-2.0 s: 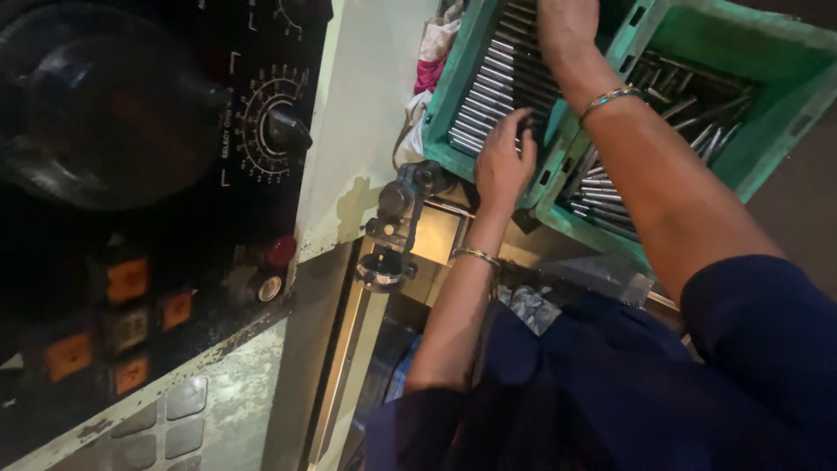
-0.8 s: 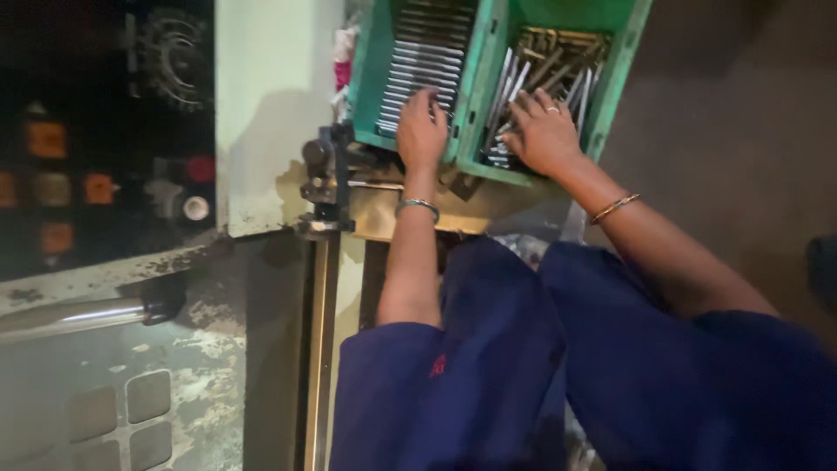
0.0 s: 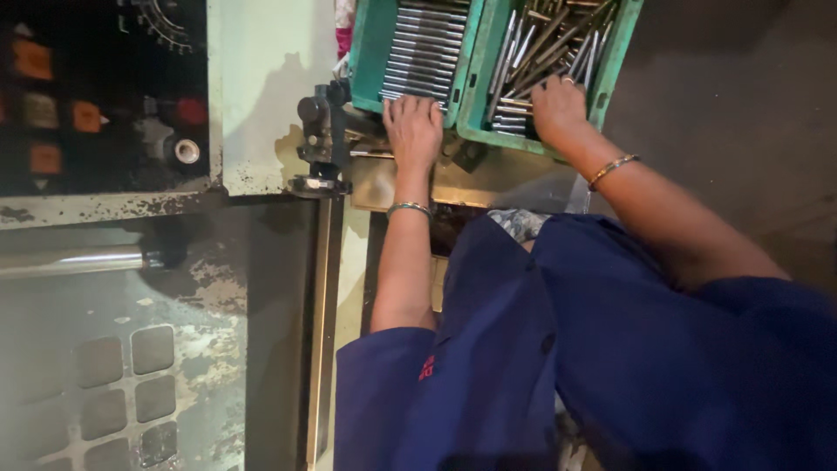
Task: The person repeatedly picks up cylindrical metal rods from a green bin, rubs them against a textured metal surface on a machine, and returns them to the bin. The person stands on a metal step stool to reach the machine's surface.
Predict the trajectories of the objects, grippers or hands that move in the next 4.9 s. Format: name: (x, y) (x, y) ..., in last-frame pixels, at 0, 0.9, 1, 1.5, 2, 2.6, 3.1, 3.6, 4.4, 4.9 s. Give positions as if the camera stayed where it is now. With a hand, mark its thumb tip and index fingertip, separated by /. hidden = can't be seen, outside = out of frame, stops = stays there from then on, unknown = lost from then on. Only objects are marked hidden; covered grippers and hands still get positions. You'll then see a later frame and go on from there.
cylindrical metal rod: hidden (556, 51) (544, 55) (503, 73) (420, 132) outside outside (16, 159) (19, 170) outside
left hand: (437, 104)/(432, 101) (441, 104)/(435, 101) (443, 105)/(437, 100) (449, 117)/(441, 98) (402, 161)/(393, 120) outside outside outside outside outside
right hand: (544, 108)/(541, 96) (538, 72)/(537, 53) (533, 76)/(531, 57) (503, 89)/(524, 13) (421, 164)/(388, 95) outside outside outside outside outside

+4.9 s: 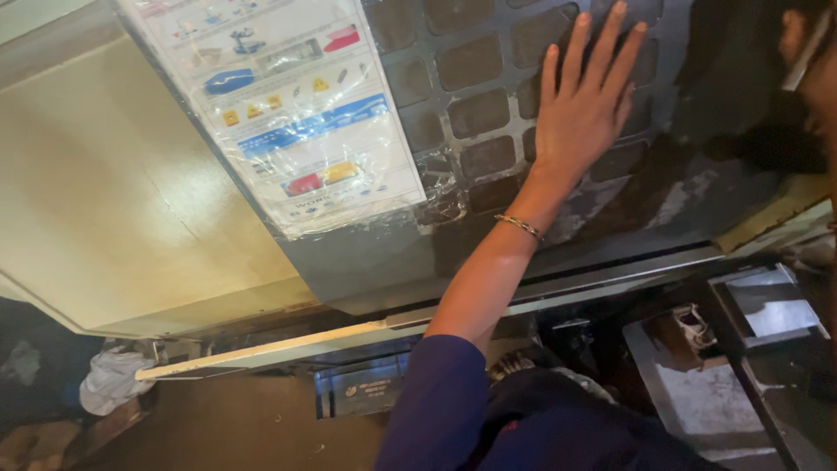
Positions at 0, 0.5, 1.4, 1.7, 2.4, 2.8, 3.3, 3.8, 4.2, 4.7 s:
cylindrical metal rod: (808, 52) (791, 58) outside outside (808, 22) (788, 41) outside outside outside outside
left hand: (629, 85)/(641, 26) (617, 94)/(623, 36) (633, 74)/(641, 15) (625, 78)/(633, 19) (625, 82)/(633, 24) (699, 66)/(687, 1) outside outside (827, 13)/outside outside
right hand: (760, 44)/(777, 26) (774, 44)/(791, 35) (804, 8)/outside (801, 12)/outside (799, 22)/outside (791, 39)/(811, 8) (749, 19)/outside (719, 21)/outside (719, 22)/outside (720, 29)/outside

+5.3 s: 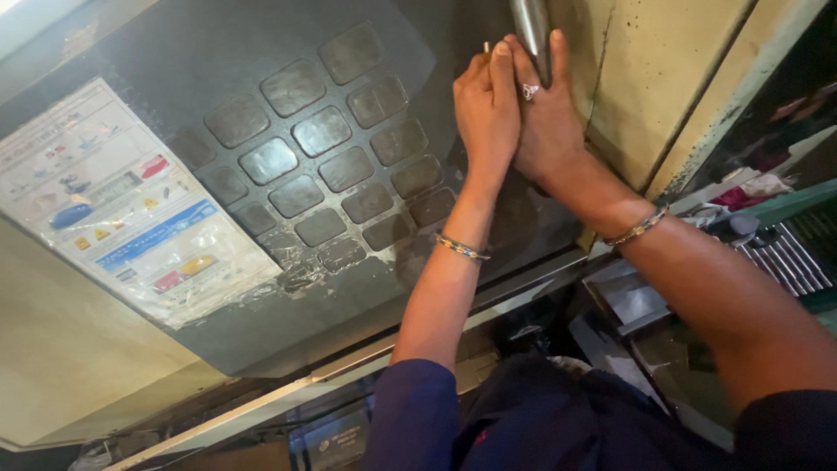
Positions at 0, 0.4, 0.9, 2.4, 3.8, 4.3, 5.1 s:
cylindrical metal rod: (488, 52) (496, 113) (523, 111) (528, 134) (531, 138) stops
left hand: (504, 46)/(517, 70) (399, 85)/(374, 53) (385, 109)/(374, 69) (389, 114)/(387, 106) (397, 127)/(380, 114) (400, 127)/(387, 125) (395, 130)/(378, 107)
right hand: (490, 111)/(491, 66) (493, 129)/(498, 117) (519, 127)/(522, 123) (522, 142)/(522, 141) (520, 144)/(523, 142) (518, 142)/(522, 142) (511, 143)/(515, 140)

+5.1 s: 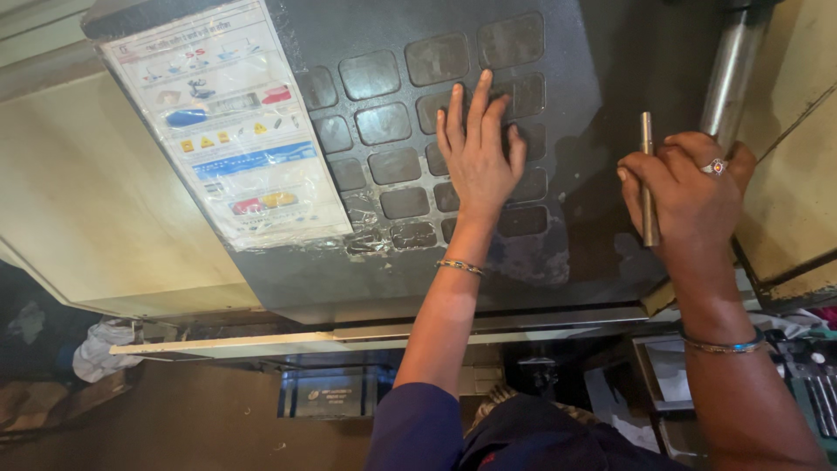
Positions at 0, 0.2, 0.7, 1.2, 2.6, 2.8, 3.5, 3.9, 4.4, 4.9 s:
cylindrical metal rod: (647, 179) (646, 179) (643, 178) (642, 175) (692, 211) (711, 223) (688, 236) (709, 234) (778, 212) (706, 179)
gray sliding machine door with grid window and handle: (432, 131) (432, 131) (432, 131) (432, 131) (459, 125) (464, 132) (456, 131) (498, 104) (565, 100) (625, 103)
left hand: (510, 128)/(503, 101) (517, 128)/(499, 83) (528, 125)/(501, 78) (526, 124)/(500, 78) (539, 125)/(515, 85) (538, 140)/(517, 102) (542, 189)/(510, 160) (626, 170)/(593, 147) (723, 156)/(706, 118) (771, 180)/(809, 141)
right hand: (626, 173)/(632, 172) (625, 175)/(628, 171) (620, 173)/(627, 171) (622, 172)/(628, 172) (658, 209)/(664, 203) (674, 224)/(682, 219) (671, 236)/(684, 228) (691, 242)/(697, 230) (779, 197)/(753, 196) (706, 173)/(693, 164)

